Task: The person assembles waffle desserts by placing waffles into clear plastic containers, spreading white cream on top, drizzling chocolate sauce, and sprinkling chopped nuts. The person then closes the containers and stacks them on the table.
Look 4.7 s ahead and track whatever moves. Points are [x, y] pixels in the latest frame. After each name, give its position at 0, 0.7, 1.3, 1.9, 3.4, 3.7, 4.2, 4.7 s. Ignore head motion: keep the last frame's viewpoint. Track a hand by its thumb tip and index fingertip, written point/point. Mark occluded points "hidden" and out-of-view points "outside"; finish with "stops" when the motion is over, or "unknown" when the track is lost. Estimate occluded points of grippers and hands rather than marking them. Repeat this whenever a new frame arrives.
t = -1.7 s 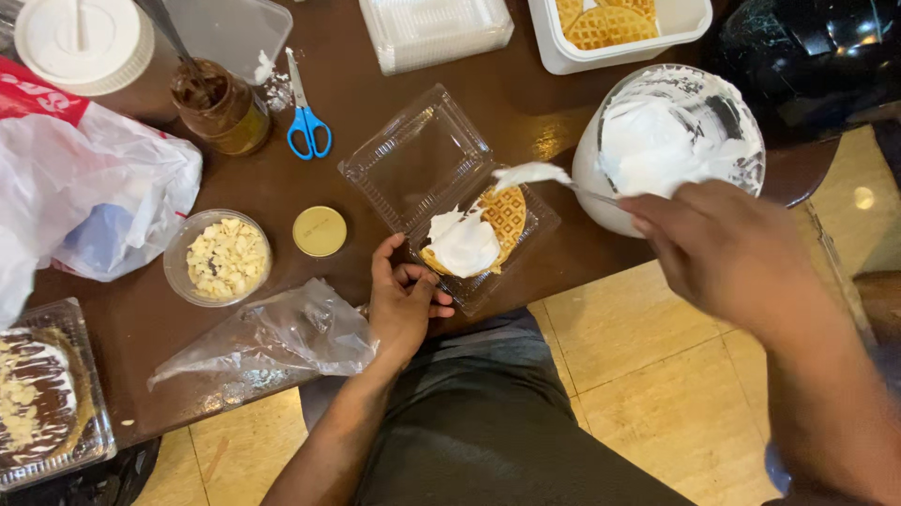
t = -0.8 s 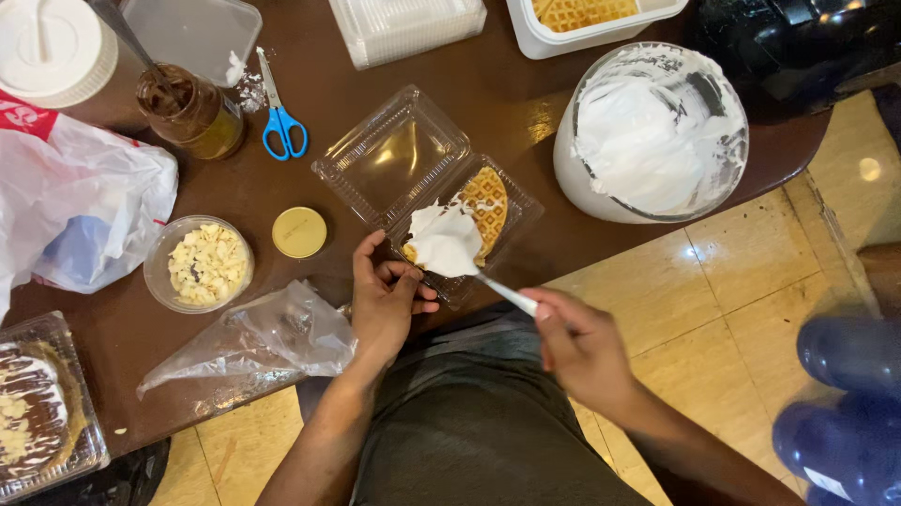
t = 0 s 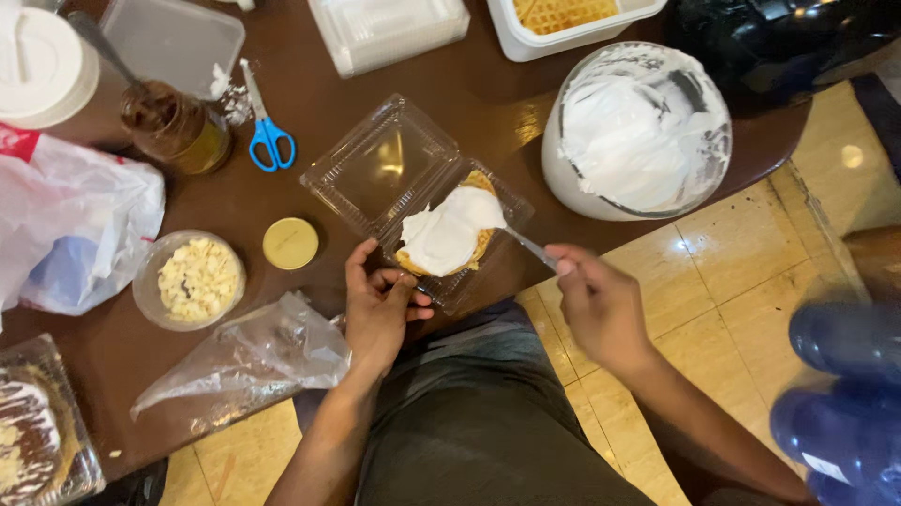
metal spoon: [518, 238] [619, 181] [628, 179] [517, 234] [478, 278] [492, 257] [470, 302] [484, 284]
right hand: [563, 258]/[551, 245] [668, 203]/[657, 198] [662, 202]/[658, 191] [566, 279]/[557, 252] [524, 303]/[513, 286] [541, 291]/[531, 272] [537, 363]/[518, 323] [544, 335]/[524, 303]

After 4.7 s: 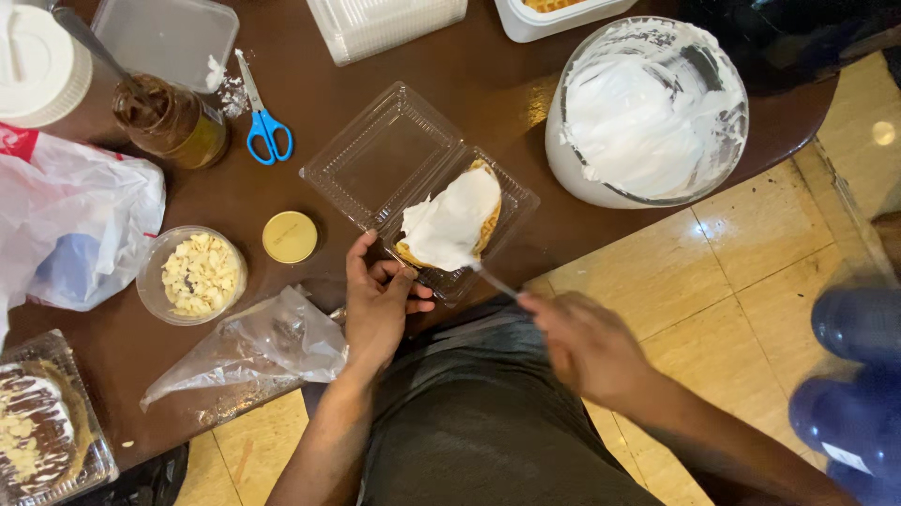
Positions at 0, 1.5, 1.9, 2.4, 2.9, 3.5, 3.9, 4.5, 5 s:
metal spoon: [487, 275] [539, 191] [651, 159] [524, 239] [571, 242] [538, 250] [599, 193] [659, 199] [659, 199]
clear plastic bag: [260, 350] [260, 350] [260, 350] [260, 350] [260, 350] [260, 350] [260, 350] [260, 350] [291, 345]
left hand: [410, 272]/[375, 234] [414, 274]/[380, 237] [412, 275]/[377, 239] [407, 270]/[374, 234] [408, 271]/[373, 235] [410, 272]/[377, 236] [409, 273]/[375, 237] [406, 408]/[402, 369] [271, 385]/[222, 320]
right hand: [548, 326]/[528, 294] [585, 223]/[577, 204] [710, 220]/[691, 198] [571, 271]/[550, 259] [626, 278]/[607, 262] [599, 258]/[577, 255] [677, 232]/[652, 219] [590, 279]/[582, 256] [311, 347]/[313, 317]

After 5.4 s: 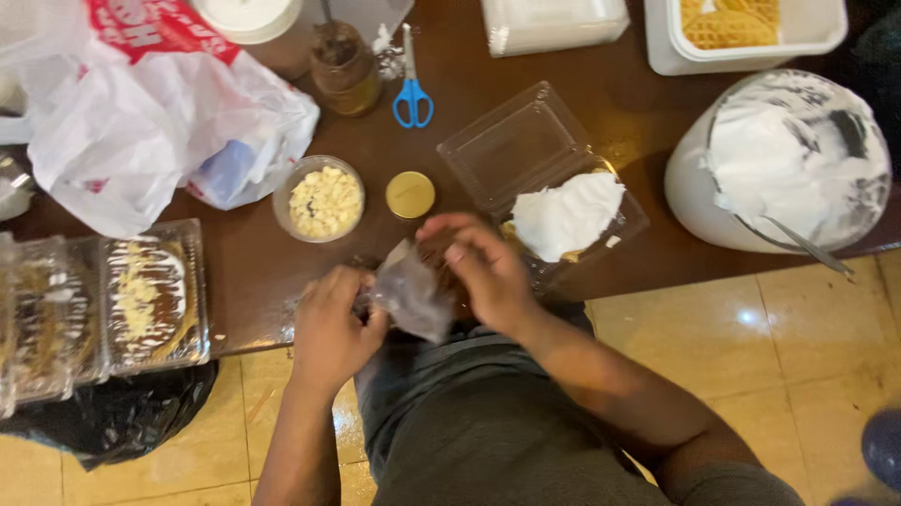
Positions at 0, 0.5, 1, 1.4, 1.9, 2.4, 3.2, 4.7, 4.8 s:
chocolate piping bag: [442, 264] [654, 190] [597, 193] [580, 191] [577, 179] [602, 164] [683, 168] [574, 176] [574, 175]
clear plastic bag: [405, 292] [382, 282] [336, 300] stops
left hand: [378, 303]/[371, 276] [348, 299]/[338, 289] [337, 294]/[323, 272] stops
right hand: [448, 246]/[442, 254] [734, 138]/[711, 128] [623, 151]/[635, 139] [598, 148]/[609, 141] [601, 133]/[608, 132] [672, 100]/[656, 113] [810, 106]/[753, 107] [653, 106]/[613, 151] [656, 102]/[617, 146]

